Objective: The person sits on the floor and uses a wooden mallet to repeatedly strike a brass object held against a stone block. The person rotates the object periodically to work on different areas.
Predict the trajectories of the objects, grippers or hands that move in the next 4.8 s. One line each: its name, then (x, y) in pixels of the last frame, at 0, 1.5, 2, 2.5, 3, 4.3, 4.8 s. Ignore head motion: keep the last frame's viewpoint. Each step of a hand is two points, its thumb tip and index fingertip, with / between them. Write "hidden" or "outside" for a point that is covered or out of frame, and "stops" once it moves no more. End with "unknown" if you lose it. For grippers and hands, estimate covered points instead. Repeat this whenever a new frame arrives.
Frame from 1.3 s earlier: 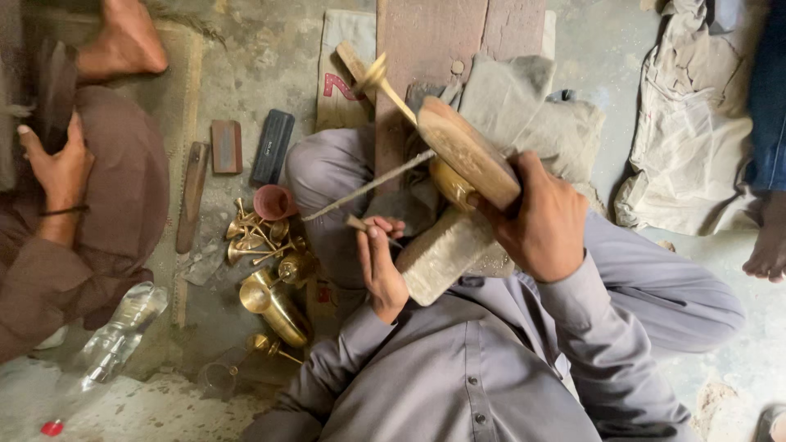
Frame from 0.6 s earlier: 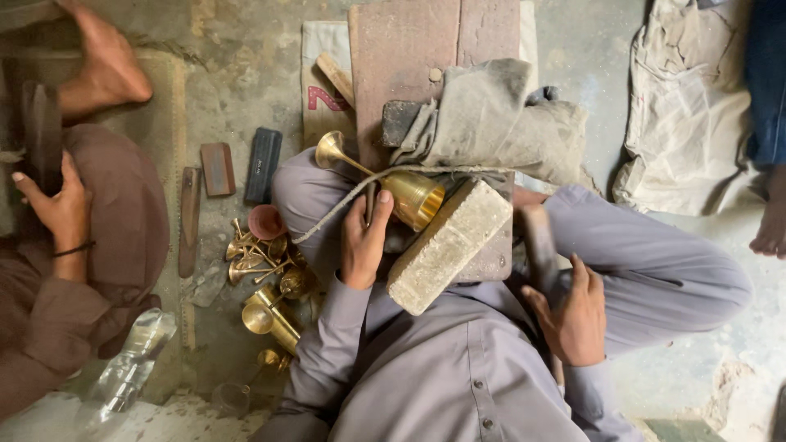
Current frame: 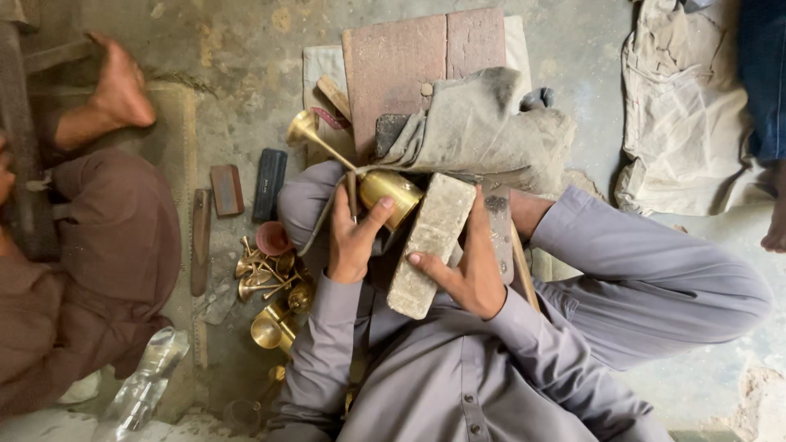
engraved brass goblet: (381, 189) (379, 177) (385, 184) (379, 180) (403, 178) (448, 141) (436, 144)
grey stone block: (431, 246) (451, 245) (460, 238) (450, 256) (453, 249) (441, 264) (441, 264)
small engraving chisel: (352, 194) (350, 188) (353, 194) (346, 191) (368, 187) (374, 202) (394, 188)
left hand: (386, 203)/(369, 175) (394, 203)/(364, 168) (398, 208)/(366, 171) (392, 202)/(358, 167) (415, 203)/(380, 154) (393, 185)/(385, 190) (408, 192)/(401, 185)
right hand: (418, 260)/(480, 186) (433, 299)/(442, 262) (435, 266)/(486, 186) (450, 292)/(471, 202) (440, 300)/(477, 224) (451, 177)/(491, 112) (431, 195)/(476, 111)

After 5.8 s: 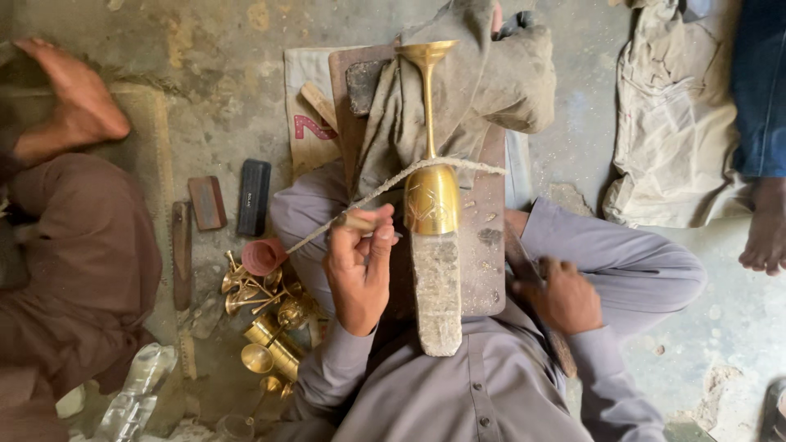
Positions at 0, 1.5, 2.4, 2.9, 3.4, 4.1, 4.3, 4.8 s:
wooden mallet bar: (538, 292) (529, 157) (548, 154) (611, 133) (612, 146) (632, 159) (631, 159) (648, 169)
small engraving chisel: (366, 226) (416, 191) (433, 181) (443, 175) (461, 174) (474, 172) (479, 172) (490, 174)
left hand: (387, 227)/(378, 217) (442, 195)/(428, 189) (458, 196)/(439, 186) (468, 193)/(443, 180) (478, 192)/(458, 167) (486, 195)/(464, 168) (486, 196)/(471, 166) (496, 199)/(482, 171)
right hand: (517, 285)/(546, 260) (575, 136)/(572, 97) (637, 167)/(600, 109) (647, 170)/(621, 119) (655, 152)/(633, 129) (656, 167)/(665, 161) (668, 186)/(671, 169) (682, 191)/(679, 159)

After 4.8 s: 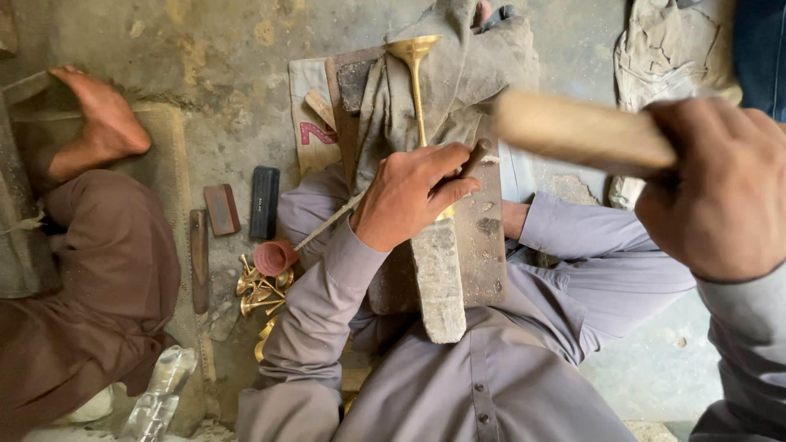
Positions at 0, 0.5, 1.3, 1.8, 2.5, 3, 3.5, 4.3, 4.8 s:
wooden mallet bar: (620, 141) (672, 125) (500, 269) hidden hidden hidden hidden hidden (549, 326)
small engraving chisel: (473, 161) (481, 158) (416, 159) (420, 172) (410, 167) (417, 166) (416, 167) (415, 166) (345, 198)
left hand: (480, 184)/(465, 158) (483, 184)/(463, 165) (399, 158)/(423, 158) (393, 159)/(416, 158) (397, 165)/(422, 163) (407, 169)/(431, 164) (405, 167)/(429, 165) (405, 166)/(429, 164) (358, 199)/(361, 188)
right hand: (655, 160)/(647, 129) (669, 173)/(658, 140) (502, 281)/(512, 233) (458, 301)/(406, 278) (458, 286)/(431, 258) (459, 287)/(435, 263) (458, 286)/(433, 266) (459, 283)/(440, 262) (528, 270)/(543, 244)

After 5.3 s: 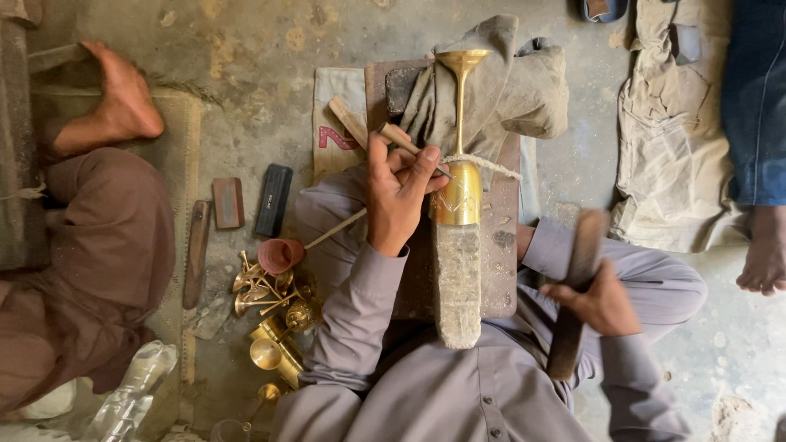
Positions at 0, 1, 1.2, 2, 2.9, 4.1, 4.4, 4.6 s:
wooden mallet bar: (577, 292) (402, 37) (399, 46) (432, 56) (477, 79) (568, 78) (591, 100) (602, 107)
small engraving chisel: (411, 149) (408, 136) (406, 137) (411, 137) (432, 147) (452, 142) (460, 150) (462, 152)
left hand: (429, 148)/(411, 138) (423, 141)/(416, 138) (424, 141)/(414, 140) (432, 143)/(421, 153) (451, 149)/(435, 157) (469, 155)/(458, 148) (477, 157)/(460, 143) (485, 161)/(466, 144)
right hand: (547, 289)/(586, 271) (502, 48)/(457, 4) (508, 45)/(472, 6) (516, 42)/(502, 18) (558, 67)/(523, 26) (646, 105)/(620, 55) (672, 114)/(650, 62) (675, 123)/(658, 74)

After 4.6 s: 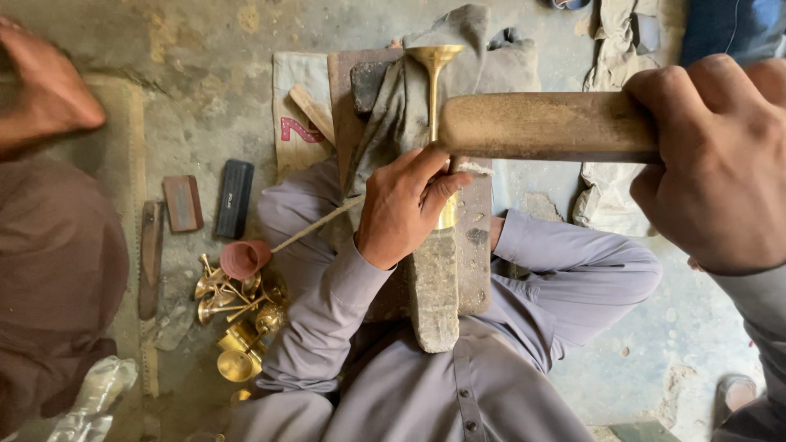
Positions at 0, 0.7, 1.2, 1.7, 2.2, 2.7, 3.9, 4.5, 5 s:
wooden mallet bar: (589, 126) (630, 107) (629, 124) (511, 118) (508, 120) (523, 120) (691, 163) (595, 173) (558, 118)
small engraving chisel: (447, 166) (474, 152) (391, 158) (409, 171) (412, 177) (424, 174) (485, 173) (477, 179) (433, 169)
left hand: (472, 176)/(450, 157) (482, 176)/(465, 145) (424, 174)/(398, 152) (436, 179)/(415, 179) (438, 188)/(422, 180) (446, 186)/(426, 179) (477, 194)/(483, 162) (472, 190)/(481, 171) (448, 192)/(432, 167)
right hand: (657, 144)/(646, 98) (663, 147)/(659, 119) (612, 215)/(670, 158) (590, 137)/(556, 78) (572, 99)/(546, 61) (603, 120)/(577, 87) (634, 217)/(678, 156) (645, 196)/(637, 160) (612, 149)/(604, 116)

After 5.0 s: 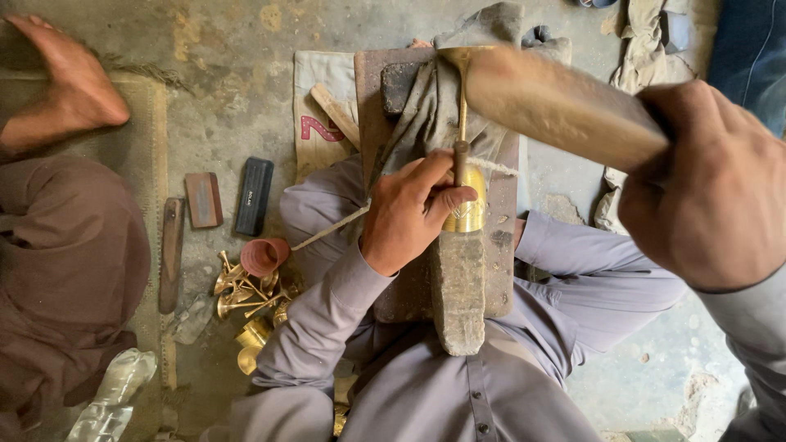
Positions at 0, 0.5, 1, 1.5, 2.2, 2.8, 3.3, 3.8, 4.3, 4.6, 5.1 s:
wooden mallet bar: (596, 120) (574, 135) (555, 144) (638, 139) (633, 222) (576, 260) (616, 237) (706, 188) (662, 206) (640, 209) (715, 145)
small engraving chisel: (461, 169) (445, 181) (468, 173) (493, 164) (535, 193) (525, 235) (506, 173) (509, 174) (517, 175) (523, 191) (505, 164)
left hand: (476, 193)/(459, 167) (471, 192)/(452, 193) (468, 196)/(454, 185) (504, 188)/(489, 153) (511, 203)/(530, 184) (500, 215)/(525, 220) (495, 204)/(509, 157) (496, 201)/(505, 168) (498, 199)/(516, 164) (502, 190)/(518, 183) (492, 191)/(501, 158)
right hand: (654, 154)/(647, 119) (668, 146)/(655, 106) (636, 124)/(617, 81) (718, 165)/(705, 117) (640, 258)/(655, 226) (576, 275)/(604, 253) (619, 259)/(640, 236) (647, 226)/(701, 191) (643, 239)/(678, 208) (620, 231)/(647, 205) (657, 198)/(702, 168)

